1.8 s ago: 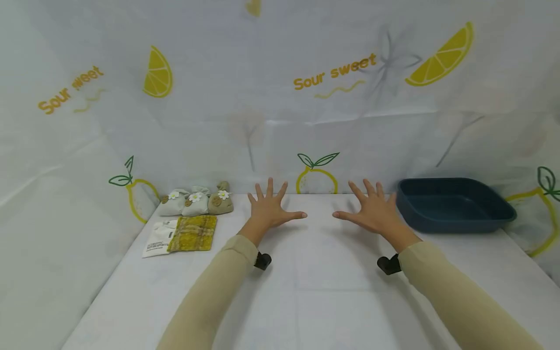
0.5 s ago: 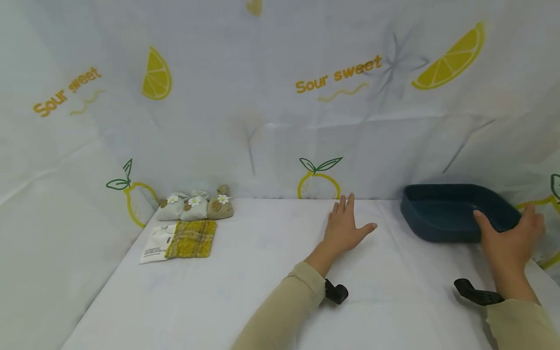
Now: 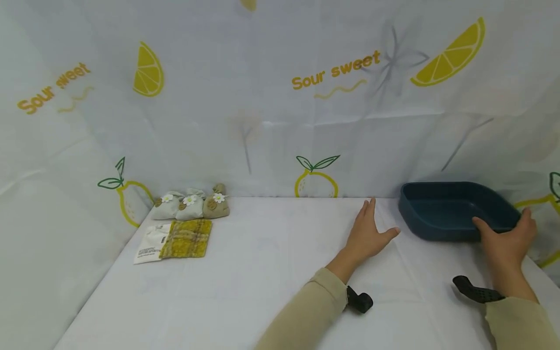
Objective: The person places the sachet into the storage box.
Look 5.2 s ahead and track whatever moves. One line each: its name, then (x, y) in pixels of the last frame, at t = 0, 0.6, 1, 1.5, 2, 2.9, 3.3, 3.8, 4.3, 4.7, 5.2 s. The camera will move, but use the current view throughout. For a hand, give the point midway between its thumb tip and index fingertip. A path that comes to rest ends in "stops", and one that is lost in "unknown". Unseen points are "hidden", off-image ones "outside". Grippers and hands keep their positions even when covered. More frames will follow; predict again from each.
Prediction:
dark blue storage box: (458, 211) (440, 211) (434, 211) (421, 212) (403, 213) (355, 211) (331, 211) (307, 210) (298, 210) stops
left hand: (395, 212) (409, 208) (400, 208) (384, 206) (365, 207) (325, 208) (300, 209) (277, 209) (268, 208) (249, 194) (238, 191)
right hand: (516, 214) (496, 216) (504, 220) (476, 214) (452, 215) (397, 213) (371, 213) unknown

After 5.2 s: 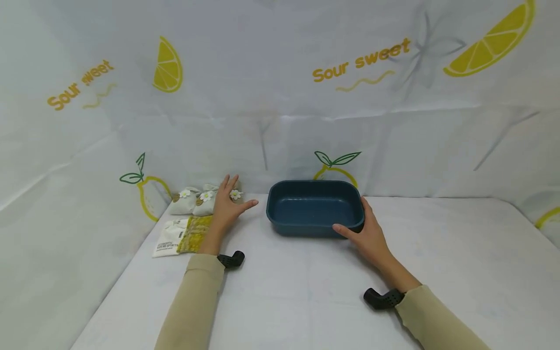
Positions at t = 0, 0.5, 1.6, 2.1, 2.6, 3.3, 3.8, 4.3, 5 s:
brown sachet with daisy: (235, 198) (240, 202) (242, 192) (262, 187) (290, 188) (296, 201) (296, 203) (294, 202) (289, 203)
left hand: (254, 188) (256, 200) (256, 191) (276, 185) (303, 188) (307, 200) (306, 201) (307, 195) (260, 184)

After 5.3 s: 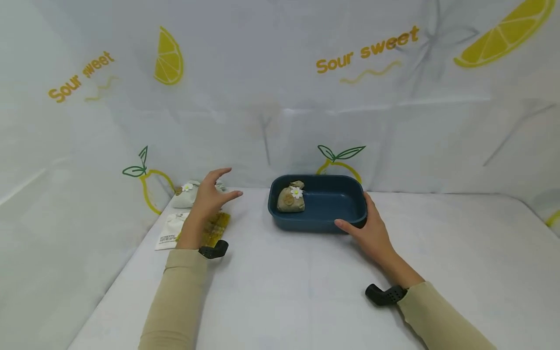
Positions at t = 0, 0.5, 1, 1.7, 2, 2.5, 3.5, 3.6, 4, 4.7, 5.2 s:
pale grey sachet with daisy: (218, 189) (218, 189) (215, 195) (215, 193) (217, 189) (229, 177) (307, 179) (312, 180) (324, 183) (325, 197) (325, 197)
left hand: (242, 181) (232, 189) (229, 193) (227, 193) (229, 189) (243, 176) (320, 179) (326, 182) (337, 187) (334, 198) (336, 198)

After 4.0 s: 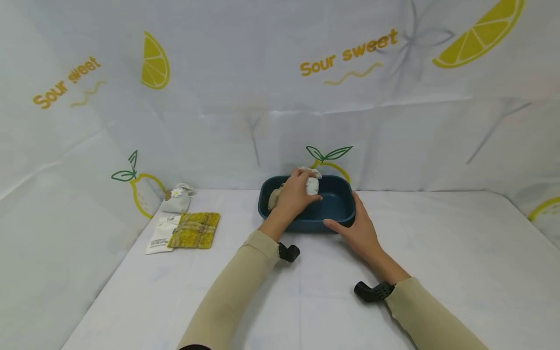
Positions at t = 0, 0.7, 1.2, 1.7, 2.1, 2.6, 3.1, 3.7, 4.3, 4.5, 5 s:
pale grey sachet with daisy: (312, 184) (313, 197) (313, 197) (306, 198) stops
pale grey sachet with daisy: (177, 200) (177, 200) (177, 200) (177, 200) (177, 200) (177, 200) (182, 196) (179, 192) (205, 176) (227, 175) (269, 178)
left hand: (326, 187) (324, 198) (325, 197) (291, 176) (247, 178) (205, 188) (195, 195) (190, 194) (219, 178) (238, 178) (283, 182)

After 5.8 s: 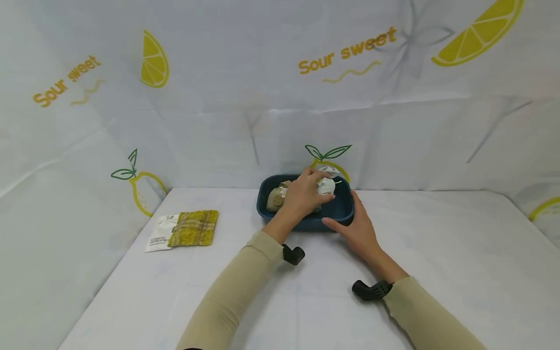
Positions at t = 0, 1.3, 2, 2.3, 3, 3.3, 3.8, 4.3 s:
pale grey sachet with daisy: (326, 184) (339, 197) (338, 197) stops
left hand: (339, 186) (352, 200) (351, 195) (328, 195) (251, 201) (238, 202) (216, 218) (213, 226)

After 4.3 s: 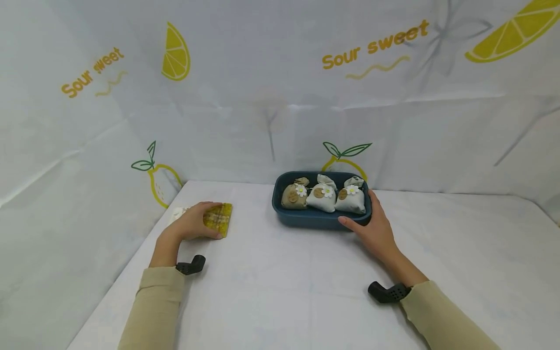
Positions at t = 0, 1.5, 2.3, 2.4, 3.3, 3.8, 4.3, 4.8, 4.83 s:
yellow plaid pouch: (217, 220) (227, 199) (293, 186) (302, 185) (341, 201) (340, 202) (334, 201) stops
left hand: (228, 221) (239, 202) (307, 190) (317, 189) (352, 202) (352, 202) (318, 197) (249, 205) (246, 205)

